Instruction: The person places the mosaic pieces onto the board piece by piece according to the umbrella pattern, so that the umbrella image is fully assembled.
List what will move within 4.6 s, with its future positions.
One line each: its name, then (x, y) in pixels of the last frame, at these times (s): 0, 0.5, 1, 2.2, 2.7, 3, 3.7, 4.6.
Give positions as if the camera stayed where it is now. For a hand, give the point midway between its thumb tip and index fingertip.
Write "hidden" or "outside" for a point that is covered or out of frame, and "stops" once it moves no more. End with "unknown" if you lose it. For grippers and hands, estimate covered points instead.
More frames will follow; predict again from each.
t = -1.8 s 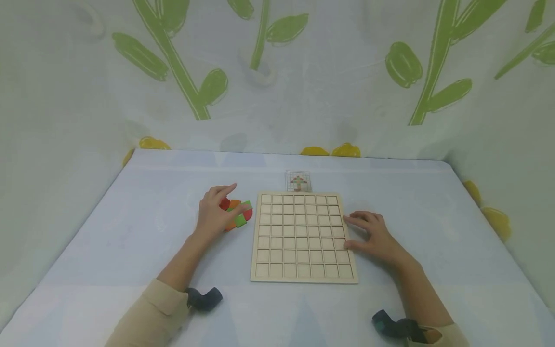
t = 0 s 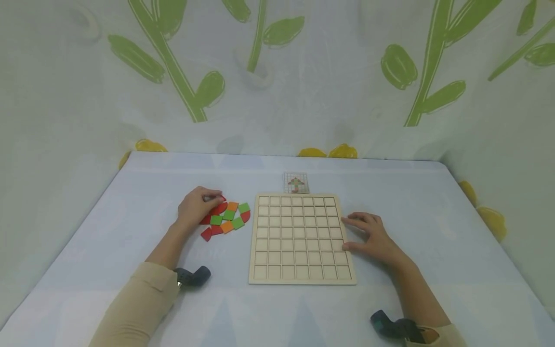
red triangle mosaic piece: (222, 199) (222, 198) (229, 193) (260, 206) (276, 208) (284, 211) (298, 209) (298, 210)
left hand: (218, 197) (219, 197) (227, 194) (258, 207) (276, 210) (284, 211) (299, 211) (300, 211)

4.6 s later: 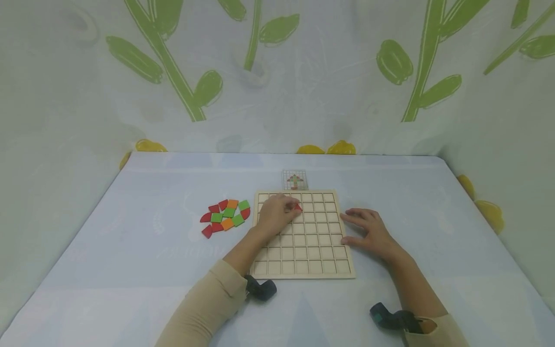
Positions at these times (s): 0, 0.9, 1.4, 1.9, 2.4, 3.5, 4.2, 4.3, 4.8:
red quarter-circle mosaic piece: (206, 218) (206, 218) (206, 218) (206, 218) hidden (205, 216) (205, 213) (207, 211) (217, 208)
left hand: (299, 208) (284, 211) (270, 213) (250, 216) (229, 217) (205, 215) (206, 214) (208, 213) (221, 210)

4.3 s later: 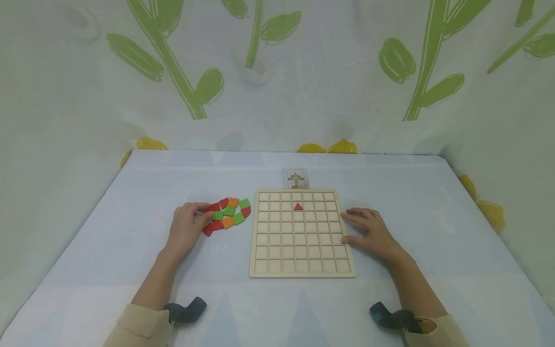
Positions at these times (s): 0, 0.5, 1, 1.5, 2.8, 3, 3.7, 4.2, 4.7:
red quarter-circle mosaic piece: (207, 209) (217, 206) (233, 205) (250, 206) (285, 212) stops
left hand: (208, 211) (222, 208) (236, 207) (254, 208) (289, 215) (290, 215) (290, 215) (284, 214) (268, 213)

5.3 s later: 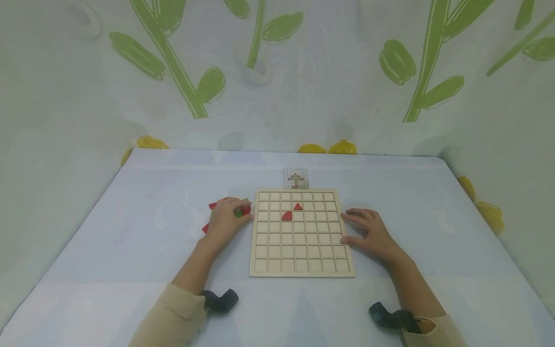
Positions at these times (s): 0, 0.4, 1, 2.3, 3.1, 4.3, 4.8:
red quarter-circle mosaic piece: (246, 210) (245, 210) (247, 211) (249, 212) (248, 210) (266, 209) (278, 211)
left hand: (250, 211) (245, 210) (246, 211) (247, 212) (246, 210) (264, 209) (276, 211)

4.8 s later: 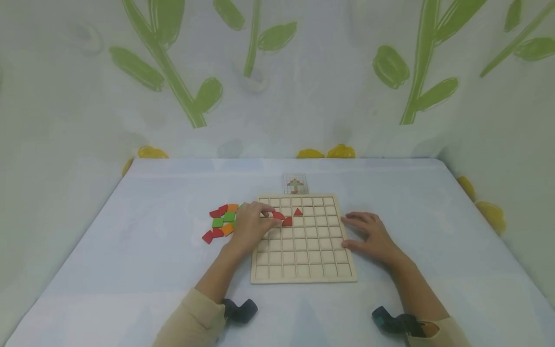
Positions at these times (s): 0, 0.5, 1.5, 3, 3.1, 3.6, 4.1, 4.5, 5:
red quarter-circle mosaic piece: (278, 216) (288, 216) (308, 221) stops
left hand: (276, 216) (288, 217) (308, 220) (297, 221) (294, 221) (278, 219) (260, 219) (244, 213) (226, 207)

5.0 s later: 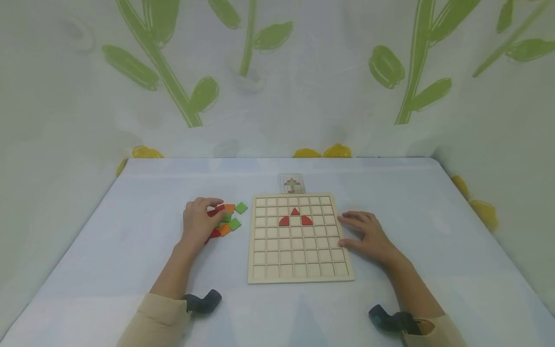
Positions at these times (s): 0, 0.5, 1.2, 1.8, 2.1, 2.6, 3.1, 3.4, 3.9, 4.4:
red quarter-circle mosaic piece: (219, 207) (219, 208) (220, 205) (223, 203) (223, 205) (231, 206) (243, 208) (253, 209) (272, 213) (289, 221)
left hand: (222, 208) (217, 208) (217, 206) (219, 203) (219, 206) (228, 207) (240, 209) (251, 211) (269, 214) (289, 223)

